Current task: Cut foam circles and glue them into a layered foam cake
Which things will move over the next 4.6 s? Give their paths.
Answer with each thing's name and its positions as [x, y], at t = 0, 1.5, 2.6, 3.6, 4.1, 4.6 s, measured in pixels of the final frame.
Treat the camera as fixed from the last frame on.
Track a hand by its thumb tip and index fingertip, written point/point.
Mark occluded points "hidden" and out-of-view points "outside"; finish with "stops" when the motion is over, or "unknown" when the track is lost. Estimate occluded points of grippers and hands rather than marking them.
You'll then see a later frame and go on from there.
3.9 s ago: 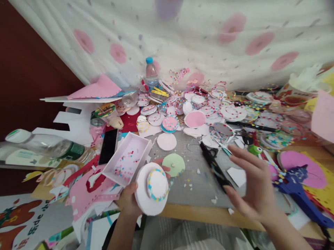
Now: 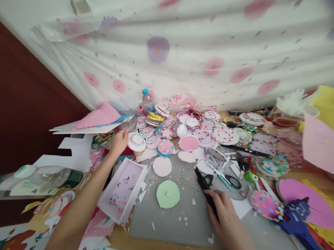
white foam disc with red heart decoration: hidden hidden hidden [184, 161] [187, 158] [201, 149]
left hand: [128, 132]/[130, 131] [196, 129]/[193, 133] [190, 147]/[191, 142] unknown
right hand: [208, 203]/[204, 193] [217, 200]/[210, 188] [237, 131]/[229, 134] [198, 156]/[193, 159] [202, 157]/[196, 157] [204, 143]/[200, 145]

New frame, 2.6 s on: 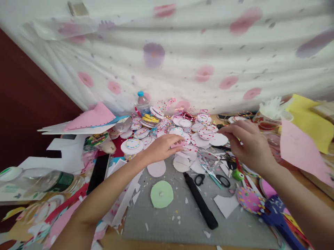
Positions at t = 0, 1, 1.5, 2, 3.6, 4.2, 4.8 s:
white foam disc with red heart decoration: hidden [177, 162] [180, 159] [193, 150] hidden [139, 221] [132, 220]
white foam disc with colorful dotted rim: hidden hidden hidden hidden [185, 181] [181, 180] [184, 122]
right hand: [225, 133]/[218, 136] [191, 157]/[186, 160] [194, 158]/[189, 158] [196, 144]/[193, 146] unknown

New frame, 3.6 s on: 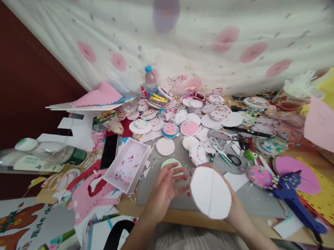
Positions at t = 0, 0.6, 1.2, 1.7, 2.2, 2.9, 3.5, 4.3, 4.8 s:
pink foam circle: [189, 128] [189, 128] [189, 128] [189, 128] [189, 128] [183, 134] [196, 140] [172, 181] [174, 191]
white foam disc with red heart decoration: hidden [151, 189] [145, 188] [146, 186] [147, 185] [147, 186] [163, 182] [161, 171] [161, 164]
thick white layered foam disc: hidden hidden hidden hidden hidden [182, 137] [197, 143] [168, 182] [174, 204]
white foam disc with colorful dotted rim: [198, 154] [192, 156] [198, 95] hidden hidden hidden hidden hidden hidden
left hand: [173, 171]/[178, 165] [151, 182]/[149, 176] [144, 181]/[143, 177] [146, 179]/[144, 175] [147, 178]/[146, 174] [147, 177]/[146, 175] [161, 175]/[162, 172] [171, 194]/[164, 170] [170, 187]/[176, 179]

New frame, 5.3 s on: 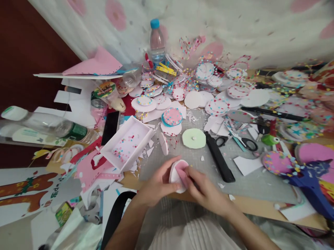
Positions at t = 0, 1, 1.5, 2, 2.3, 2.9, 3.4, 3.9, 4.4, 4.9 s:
thick white layered foam disc: [176, 176] [174, 171] [177, 169] [179, 171] [182, 176] [177, 181] [181, 184] [181, 183] [178, 179] [181, 182]
left hand: [185, 187]/[181, 158] [179, 175]/[178, 154] [182, 176]/[181, 156] [185, 182]/[180, 158] [191, 196]/[182, 169] [191, 205]/[179, 160] [193, 202]/[177, 164] [190, 195]/[180, 171] [185, 193]/[175, 168] [183, 193]/[180, 174]
right hand: [184, 179]/[187, 187] [190, 172]/[187, 160] [185, 175]/[182, 173] [189, 172]/[191, 177] [189, 171]/[188, 177] [188, 190]/[185, 182] [193, 185]/[192, 185] [192, 181]/[191, 186] [205, 183]/[192, 172] [190, 181]/[184, 166]

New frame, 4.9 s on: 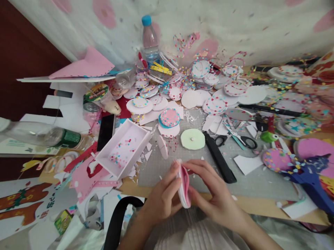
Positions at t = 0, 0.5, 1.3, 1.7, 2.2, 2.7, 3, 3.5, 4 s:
pink foam circle: [185, 183] [190, 189] [202, 205] [188, 182] [204, 180] [199, 194] [194, 189] [196, 184] [208, 181]
white foam disc with red heart decoration: [163, 147] [163, 147] [163, 147] [163, 147] [163, 147] [163, 147] [163, 147] [163, 147] [174, 155]
thick white layered foam disc: [182, 185] [182, 187] [190, 197] [181, 184] [177, 177] [164, 149] [188, 90] [202, 96] [202, 96]
left hand: [185, 199]/[180, 181] [181, 199]/[186, 190] [179, 210]/[189, 205] [196, 210]/[171, 168] [192, 199]/[166, 163] [178, 167]/[159, 127] [205, 98]/[199, 64] [179, 116]/[193, 113] [167, 151]/[162, 154]
right hand: [191, 187]/[184, 171] [194, 189]/[191, 182] [198, 194]/[191, 189] [188, 178]/[196, 187] [200, 169]/[197, 175] [199, 194]/[217, 203] [195, 190]/[213, 196] [203, 180]/[204, 182] [215, 171]/[205, 171]

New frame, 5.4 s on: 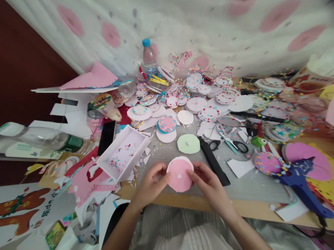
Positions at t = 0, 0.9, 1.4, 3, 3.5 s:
pink foam circle: [180, 174] [178, 184] hidden [181, 170] [181, 170]
white foam disc with red heart decoration: [180, 172] [177, 182] [182, 184] [180, 172] [179, 171]
left hand: [171, 172]/[168, 176] [166, 180]/[165, 158] [169, 183]/[177, 185] [181, 182]/[186, 172] [175, 181]/[184, 170]
right hand: [188, 171]/[187, 169] [192, 185]/[186, 185] [196, 188]/[189, 180] [298, 187]/[311, 187] unknown

